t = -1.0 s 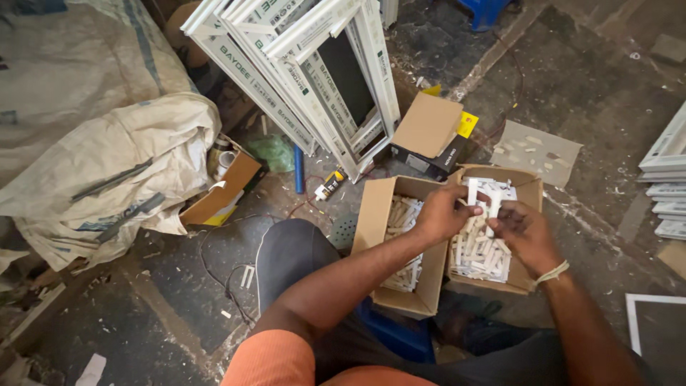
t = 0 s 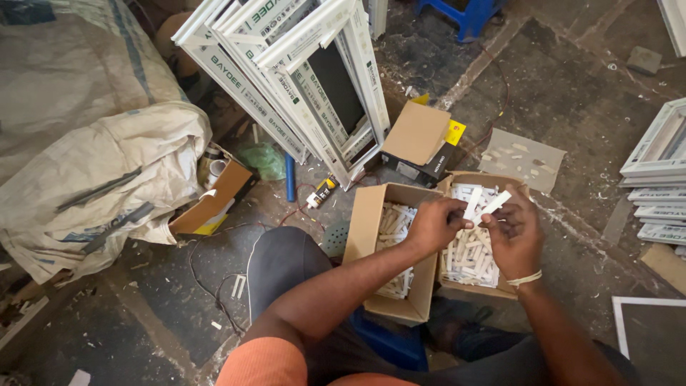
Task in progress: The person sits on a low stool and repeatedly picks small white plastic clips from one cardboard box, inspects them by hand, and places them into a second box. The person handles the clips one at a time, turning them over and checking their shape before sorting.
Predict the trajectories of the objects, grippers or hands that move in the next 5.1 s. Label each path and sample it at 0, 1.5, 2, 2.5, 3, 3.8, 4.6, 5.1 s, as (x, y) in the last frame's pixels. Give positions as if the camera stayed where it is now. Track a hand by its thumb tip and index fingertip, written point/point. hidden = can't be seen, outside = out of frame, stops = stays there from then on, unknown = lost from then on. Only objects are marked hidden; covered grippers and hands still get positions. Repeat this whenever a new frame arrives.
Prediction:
white plastic clip: (472, 204) (481, 205) (483, 218) (495, 217) (492, 226) (482, 213) (454, 191) (375, 126)
white plastic clip: (494, 205) (490, 204) (491, 216) (499, 216) (497, 226) (485, 213) hidden hidden
left hand: (472, 226)/(466, 210) (457, 233)/(477, 195) (455, 244)/(482, 206) (464, 245)/(487, 214) (473, 248)/(492, 200) (458, 223)/(471, 209) (462, 190)/(465, 171) (382, 127)/(377, 115)
right hand: (484, 218)/(509, 189) (478, 220)/(494, 191) (478, 232)/(496, 205) (488, 232)/(504, 222) (513, 225)/(506, 209) (498, 210)/(496, 208) (464, 222)/(460, 233) (430, 266)/(429, 249)

